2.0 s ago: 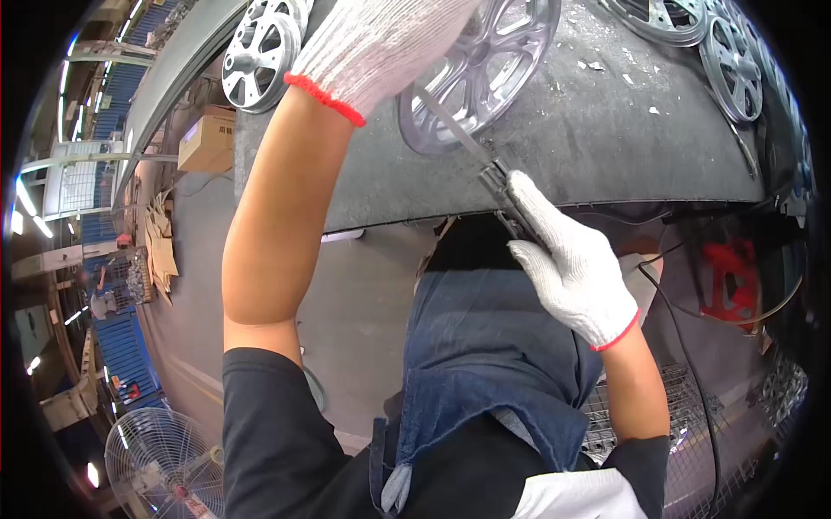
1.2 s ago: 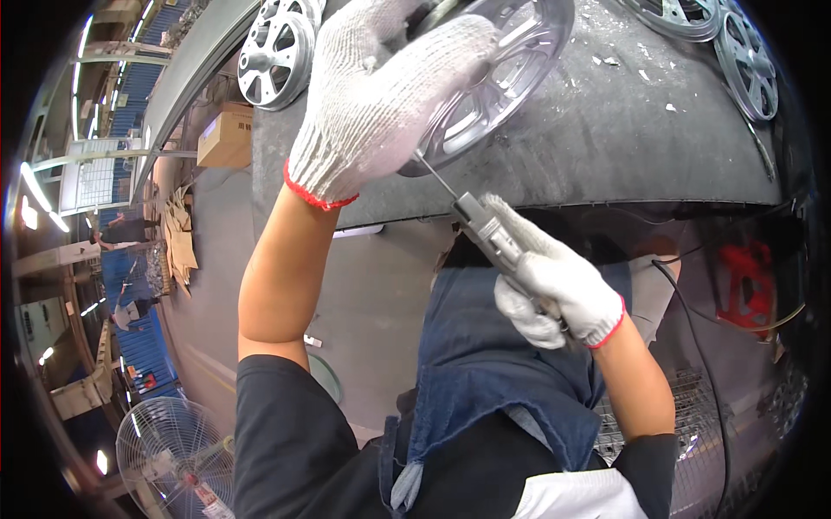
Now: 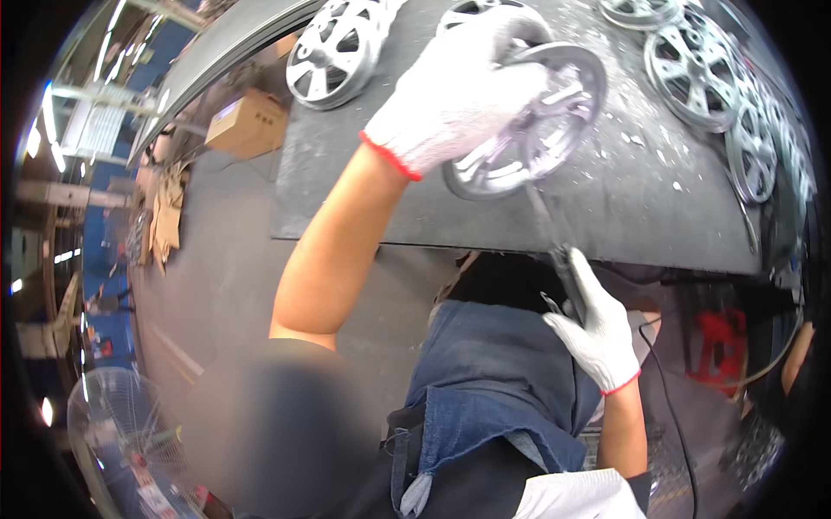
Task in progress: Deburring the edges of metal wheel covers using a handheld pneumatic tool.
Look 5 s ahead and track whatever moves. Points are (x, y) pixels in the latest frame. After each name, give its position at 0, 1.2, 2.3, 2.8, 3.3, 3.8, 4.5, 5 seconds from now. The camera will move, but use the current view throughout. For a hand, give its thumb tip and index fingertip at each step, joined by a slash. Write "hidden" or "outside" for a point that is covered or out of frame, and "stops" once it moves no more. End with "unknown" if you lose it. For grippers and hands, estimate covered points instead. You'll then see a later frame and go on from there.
silver spoked metal wheel cover: (526, 121) (511, 137) (483, 146) (478, 151) (576, 169) (512, 168) (490, 161) (479, 158)
handheld pneumatic file tool: (565, 270) (540, 249) (516, 265) (583, 287) (597, 248) (568, 264) (547, 260) (539, 258)
left hand: (538, 73)/(549, 52) (485, 105)/(491, 57) (425, 134)/(422, 82) (465, 113)/(448, 88) (558, 159)/(569, 112) (469, 154)/(465, 98) (437, 143)/(430, 90) (415, 135)/(405, 84)
right hand: (552, 321)/(576, 249) (541, 294)/(549, 235) (522, 301)/(531, 245) (554, 342)/(592, 265) (588, 290)/(607, 232) (569, 294)/(572, 241) (542, 288)/(552, 233) (534, 286)/(544, 234)

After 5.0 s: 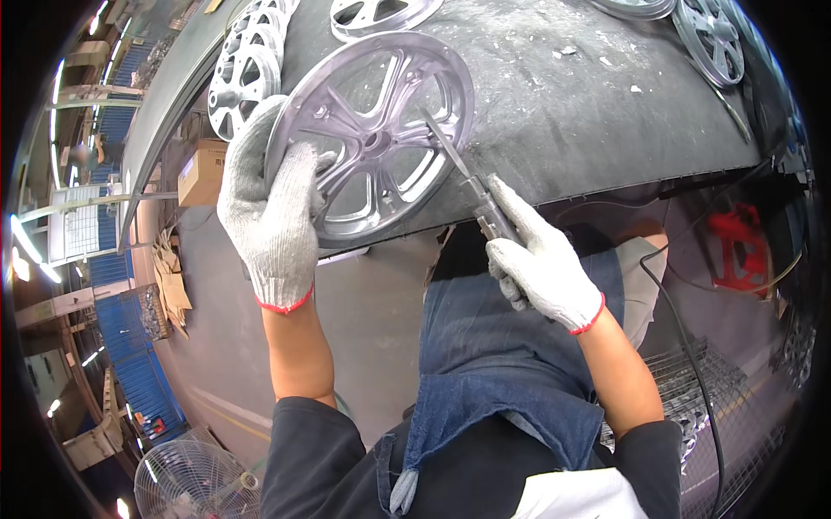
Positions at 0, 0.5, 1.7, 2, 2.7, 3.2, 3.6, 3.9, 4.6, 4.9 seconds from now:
silver spoked metal wheel cover: (374, 140) (372, 143) (384, 143) (368, 144) (491, 64) (517, 70) (497, 73) (486, 70) (428, 89) (463, 89)
handheld pneumatic file tool: (491, 215) (497, 213) (492, 208) (522, 216) (577, 190) (580, 164) (571, 152) (542, 161) (574, 226) (537, 213)
left hand: (297, 149)/(272, 104) (302, 159)/(272, 115) (302, 160)/(277, 111) (302, 150)/(285, 104) (448, 72)/(429, 19) (475, 84)/(462, 24) (450, 74)/(431, 23) (437, 67)/(418, 21) (468, 31)/outside (506, 19)/outside
right hand: (492, 248)/(491, 187) (500, 238)/(496, 182) (494, 247)/(498, 184) (519, 283)/(533, 182) (564, 258)/(590, 165) (591, 211)/(588, 137) (574, 197)/(572, 128) (534, 194)/(545, 128) (552, 298)/(577, 192) (544, 284)/(539, 195)

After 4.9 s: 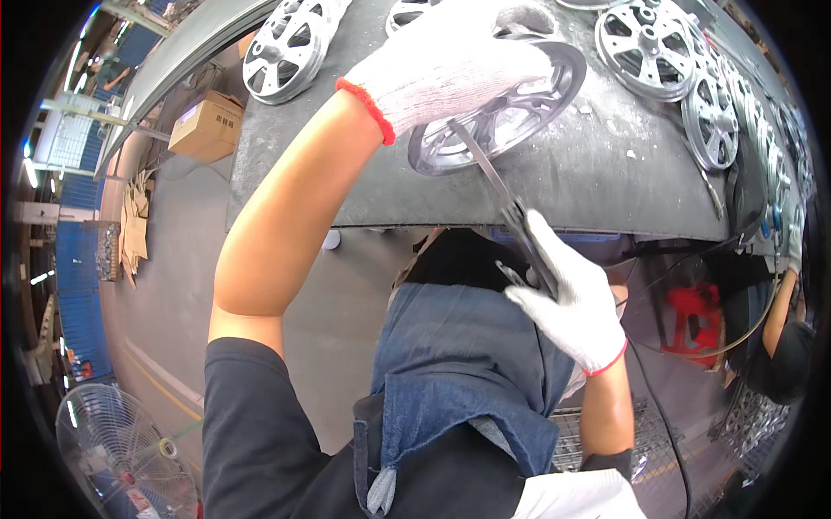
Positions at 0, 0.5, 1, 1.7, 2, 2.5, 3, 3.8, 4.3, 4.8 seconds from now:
silver spoked metal wheel cover: (499, 112) (508, 137) (503, 109) (502, 124) (505, 118) (483, 98) (479, 96) (517, 104) (517, 87) (489, 70)
handheld pneumatic file tool: (523, 234) (520, 214) (522, 207) (514, 209) (511, 205) (498, 217) (480, 218) (495, 193) (493, 210) (495, 169)
left hand: (554, 69)/(541, 28) (602, 74)/(584, 83) (555, 49)/(551, 37) (570, 53)/(559, 45) (566, 55)/(553, 52) (523, 37)/(526, 27) (512, 32)/(512, 18) (553, 60)/(555, 21) (551, 51)/(551, 17) (494, 20)/outside
right hand: (515, 297)/(529, 218) (526, 271)/(527, 197) (525, 257)/(529, 190) (523, 262)/(530, 194) (518, 256)/(524, 186) (505, 262)/(509, 197) (484, 267)/(488, 203) (515, 243)/(499, 189) (501, 237)/(502, 176) (516, 218)/(500, 166)

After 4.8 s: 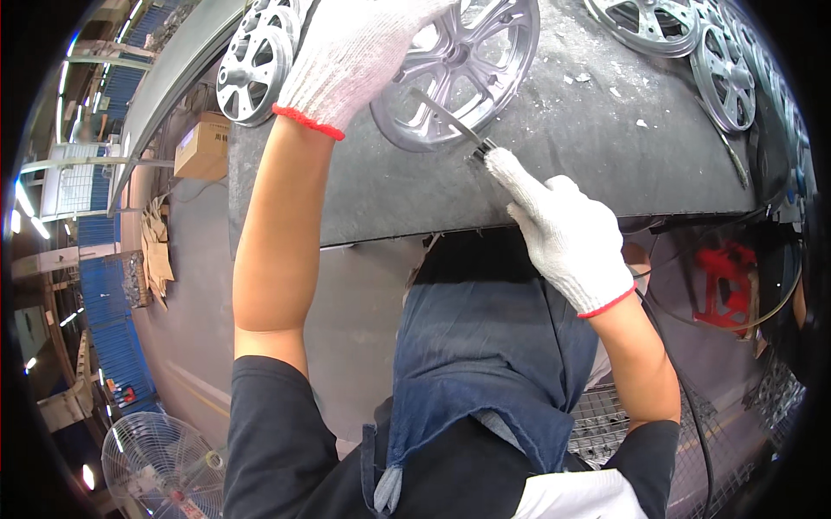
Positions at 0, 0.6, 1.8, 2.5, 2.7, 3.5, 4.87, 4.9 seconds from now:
silver spoked metal wheel cover: (457, 54) (432, 68) (451, 97) (438, 93) (437, 94) (439, 95) (401, 136) (402, 136)
handheld pneumatic file tool: (491, 161) (513, 245) (526, 204) (530, 204) (526, 208) (533, 208) (503, 243) (501, 242)
left hand: outside (406, 35)/outside (421, 69)/(420, 20) (401, 61)/(404, 9) (395, 61)/(395, 10) (401, 55)/(399, 9) (359, 139)/(340, 75) (355, 145)/(336, 79)
right hand: (521, 212)/(494, 159) (512, 306)/(523, 209) (539, 245)/(536, 184) (542, 249)/(536, 188) (540, 256)/(530, 196) (548, 255)/(538, 195) (509, 280)/(505, 227) (509, 281)/(502, 227)

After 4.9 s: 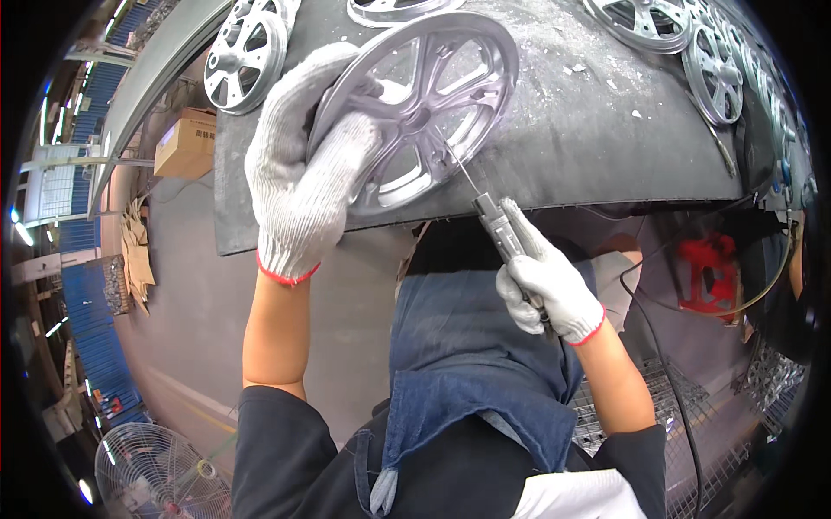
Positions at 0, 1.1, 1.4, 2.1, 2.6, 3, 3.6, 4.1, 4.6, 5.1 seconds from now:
silver spoked metal wheel cover: (415, 117) (409, 99) (419, 104) (426, 106) (403, 108) (403, 102) (403, 110) (405, 90) (476, 75) (474, 82)
handheld pneumatic file tool: (500, 230) (559, 232) (542, 180) (525, 180) (494, 190) (499, 176) (496, 170) (534, 207) (536, 162) (531, 173)
left hand: (366, 125)/(349, 56) (348, 112)/(333, 59) (387, 104)/(382, 45) (390, 119)/(390, 62) (354, 99)/(349, 42) (359, 100)/(363, 54) (369, 104)/(372, 55) (367, 64)/(352, 11) (428, 88)/(421, 33) (428, 96)/(425, 40)
right hand: (512, 267)/(498, 216) (539, 289)/(567, 203) (535, 235)/(542, 153) (526, 227)/(527, 160) (503, 234)/(505, 166) (505, 216)/(509, 152) (498, 211)/(510, 149) (513, 265)/(540, 170) (543, 214)/(546, 142) (537, 223)/(545, 140)

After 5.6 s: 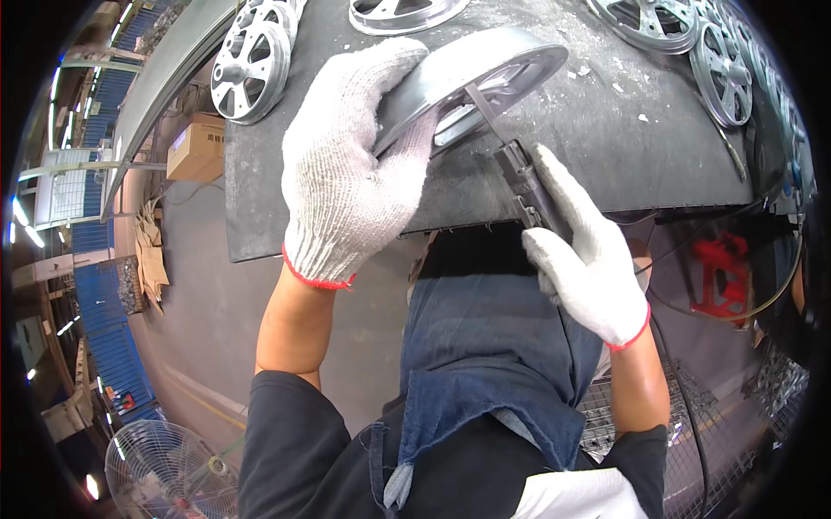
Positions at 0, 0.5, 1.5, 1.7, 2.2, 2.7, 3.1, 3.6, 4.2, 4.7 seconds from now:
silver spoked metal wheel cover: (470, 91) (466, 86) (449, 81) (448, 81) (404, 90) (391, 72) (412, 84) (434, 83) (417, 86) (413, 75)
handheld pneumatic file tool: (525, 186) (519, 191) (516, 193) (514, 179) (488, 199) (560, 223) (477, 187) (441, 211) (437, 201) (436, 202)
left hand: (422, 109)/(413, 56) (417, 104)/(407, 49) (402, 90)/(387, 40) (397, 85)/(386, 35) (369, 96)/(351, 29) (365, 54)/(346, 11) (460, 16)/outside (456, 34)/outside (459, 12)/outside (409, 11)/outside
right hand: (539, 224)/(548, 144) (535, 235)/(543, 151) (519, 228)/(512, 168) (511, 225)/(521, 150) (494, 246)/(489, 166) (530, 273)/(574, 182) (489, 245)/(470, 161) (462, 257)/(437, 183) (463, 247)/(435, 178) (443, 239)/(426, 164)

